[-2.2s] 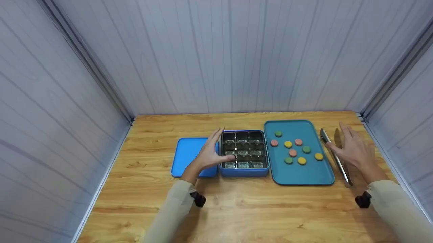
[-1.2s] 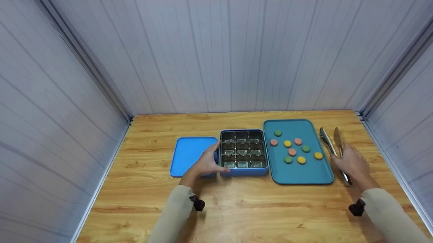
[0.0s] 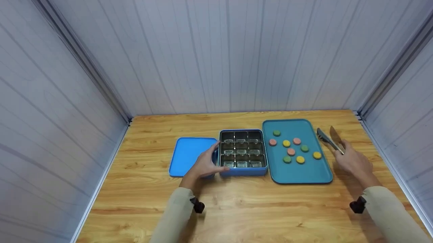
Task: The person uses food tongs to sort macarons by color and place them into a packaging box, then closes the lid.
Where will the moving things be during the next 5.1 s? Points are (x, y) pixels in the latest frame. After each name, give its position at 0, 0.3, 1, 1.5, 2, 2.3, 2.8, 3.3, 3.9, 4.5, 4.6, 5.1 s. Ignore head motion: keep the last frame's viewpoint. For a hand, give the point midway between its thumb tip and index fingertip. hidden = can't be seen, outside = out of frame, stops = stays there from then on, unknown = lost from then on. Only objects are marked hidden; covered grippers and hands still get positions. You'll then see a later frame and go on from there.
metal food tongs: (339, 148) (340, 148) (340, 143) (332, 140) (322, 135) (314, 134) (303, 135) (297, 137) (297, 138) (298, 135) (297, 134) (291, 131)
right hand: (339, 143) (342, 147) (339, 142) (331, 139) (319, 135) (312, 134) (302, 134) (295, 138) (296, 140) (297, 136) (296, 136) (291, 131)

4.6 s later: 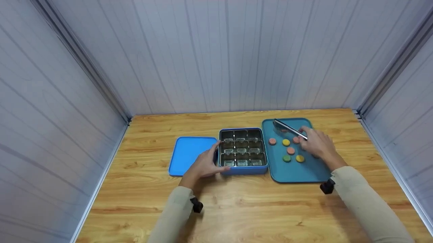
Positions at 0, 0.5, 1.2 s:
metal food tongs: (297, 132) (290, 129) (270, 128)
right hand: (296, 134) (291, 130) (271, 129)

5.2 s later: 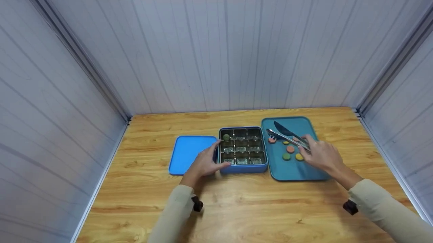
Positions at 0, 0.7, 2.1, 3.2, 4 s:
metal food tongs: (294, 138) (306, 150) (306, 156) (308, 145) (300, 136)
green macaron: (286, 157) (286, 157) (286, 156) (287, 143) hidden
right hand: (299, 142) (312, 153) (310, 158) (312, 147) (302, 139)

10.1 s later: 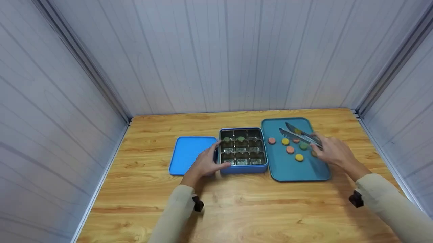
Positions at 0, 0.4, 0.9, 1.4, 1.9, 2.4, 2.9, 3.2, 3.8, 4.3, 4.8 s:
metal food tongs: (306, 137) (314, 140) (321, 145) (323, 149) (323, 149) (324, 145) (323, 139) (319, 138) (308, 135) (296, 132) (283, 130)
right hand: (307, 140) (316, 143) (324, 149) (325, 153) (325, 153) (326, 148) (325, 143) (321, 142) (311, 139) (297, 134) (285, 131)

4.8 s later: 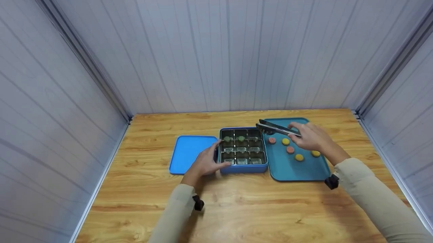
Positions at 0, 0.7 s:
metal food tongs: (283, 130) (273, 132)
right hand: (285, 131) (274, 133)

